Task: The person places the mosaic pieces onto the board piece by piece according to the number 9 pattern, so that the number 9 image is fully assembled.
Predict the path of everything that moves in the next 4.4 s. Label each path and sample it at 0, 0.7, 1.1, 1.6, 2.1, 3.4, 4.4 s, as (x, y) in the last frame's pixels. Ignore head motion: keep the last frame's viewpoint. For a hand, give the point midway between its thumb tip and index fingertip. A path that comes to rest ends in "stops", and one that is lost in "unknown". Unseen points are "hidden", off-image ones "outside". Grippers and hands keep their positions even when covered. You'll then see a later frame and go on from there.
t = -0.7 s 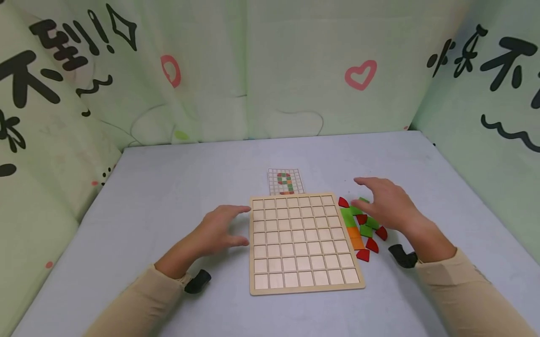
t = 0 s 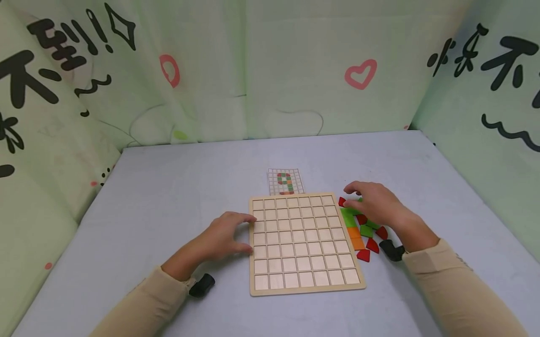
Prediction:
red quarter-circle mosaic piece: (342, 201) (341, 201) (342, 201) (341, 200) (342, 199) (342, 197) (316, 204)
right hand: (350, 197) (347, 197) (346, 199) (346, 199) (346, 198) (344, 196) (321, 204)

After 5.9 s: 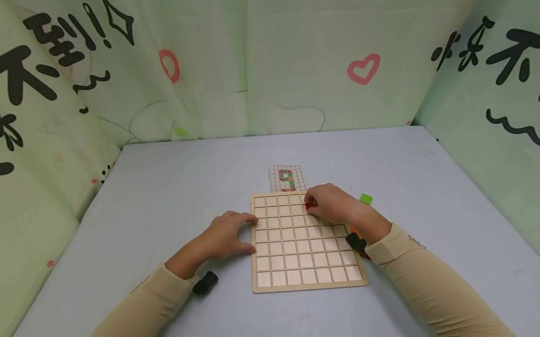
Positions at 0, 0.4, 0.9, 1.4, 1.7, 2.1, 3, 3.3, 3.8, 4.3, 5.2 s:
right hand: (313, 208) (313, 208) (314, 208) (313, 208) (313, 207) (315, 205) (338, 199) (347, 198) (360, 197) (367, 195) (370, 196)

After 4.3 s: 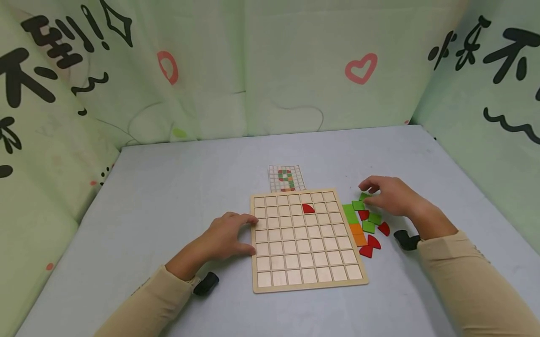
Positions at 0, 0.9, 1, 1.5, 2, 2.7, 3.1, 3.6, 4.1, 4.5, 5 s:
green square mosaic piece: (365, 197) (363, 198) (363, 198) (363, 197) (365, 197) (357, 192) (344, 193) (328, 196) (312, 200) (306, 202) (302, 207)
right hand: (367, 194) (370, 195) (370, 195) (371, 195) (372, 196) (364, 193) (351, 193) (336, 195) (319, 199) (313, 200) (308, 207)

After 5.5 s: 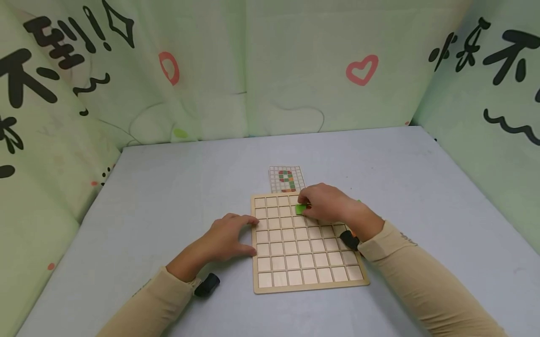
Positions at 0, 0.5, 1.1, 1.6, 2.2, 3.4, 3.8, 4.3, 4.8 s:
right hand: (308, 209) (305, 208) (304, 210) (304, 211) (307, 205) (350, 191) (360, 195) (367, 204) (368, 212)

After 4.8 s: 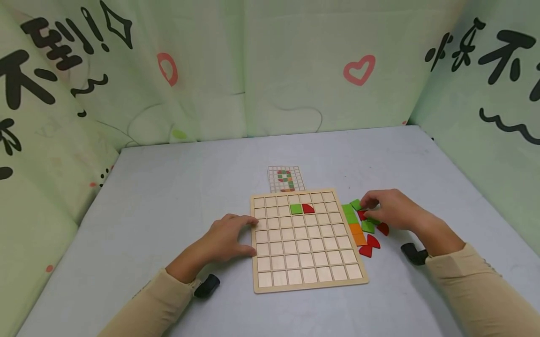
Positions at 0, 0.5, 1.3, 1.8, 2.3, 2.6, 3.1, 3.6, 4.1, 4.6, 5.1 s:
red quarter-circle mosaic piece: (362, 214) (360, 213) (359, 210) (360, 207) (361, 206) (361, 205) (360, 206) (360, 207) (357, 203) (340, 200) (322, 198)
right hand: (367, 211) (365, 212) (364, 208) (367, 207) (366, 207) (365, 206) (364, 206) (365, 207) (361, 204) (345, 201) (328, 198)

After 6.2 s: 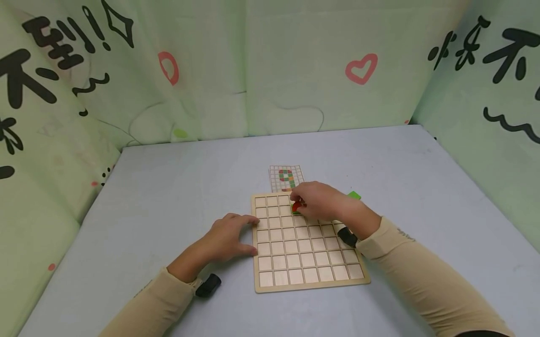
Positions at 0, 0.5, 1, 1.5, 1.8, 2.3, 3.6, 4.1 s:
red quarter-circle mosaic piece: (296, 206) (289, 206) (287, 210) stops
right hand: (302, 207) (295, 206) (293, 209) (292, 208) (290, 209) (290, 212) (319, 192) (335, 188)

